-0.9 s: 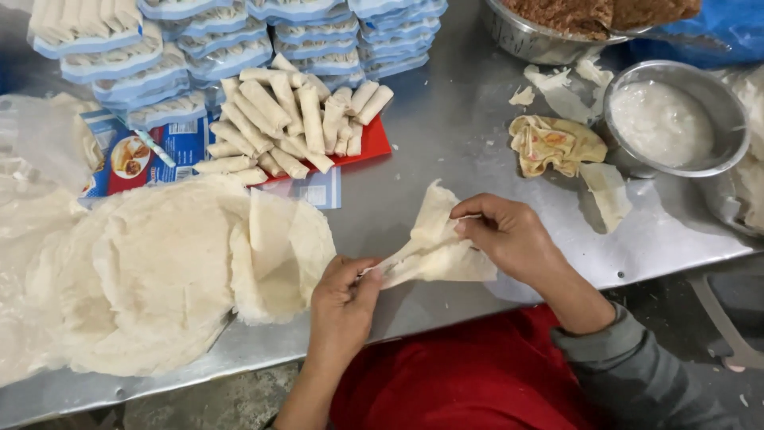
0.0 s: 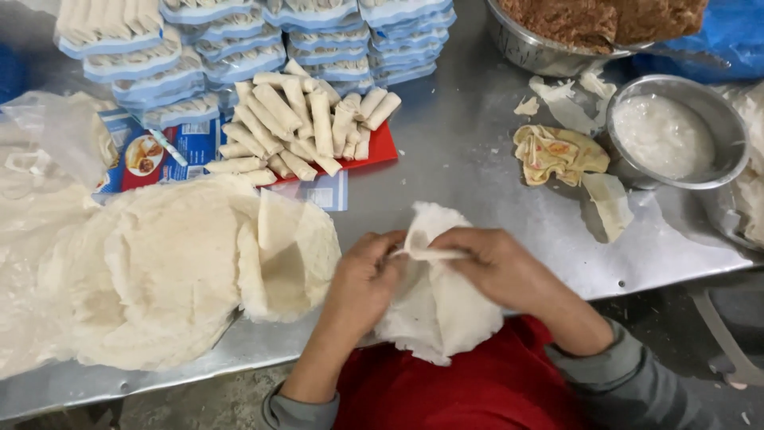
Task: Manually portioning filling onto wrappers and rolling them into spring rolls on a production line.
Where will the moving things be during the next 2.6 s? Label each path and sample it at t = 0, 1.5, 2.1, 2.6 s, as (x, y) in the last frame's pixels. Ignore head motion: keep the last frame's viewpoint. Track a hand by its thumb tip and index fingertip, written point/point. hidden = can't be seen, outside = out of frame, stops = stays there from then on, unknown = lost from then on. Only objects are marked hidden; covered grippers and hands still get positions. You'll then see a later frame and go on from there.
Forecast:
thin round spring roll wrapper: (437, 287) (448, 239) (444, 233) (444, 233)
left hand: (401, 257)/(400, 231) (446, 313)/(441, 268) (460, 339)/(481, 290) (466, 325)/(477, 289)
right hand: (458, 260)/(433, 245) (510, 244)/(507, 221) (491, 248)/(480, 199) (460, 205)/(461, 156)

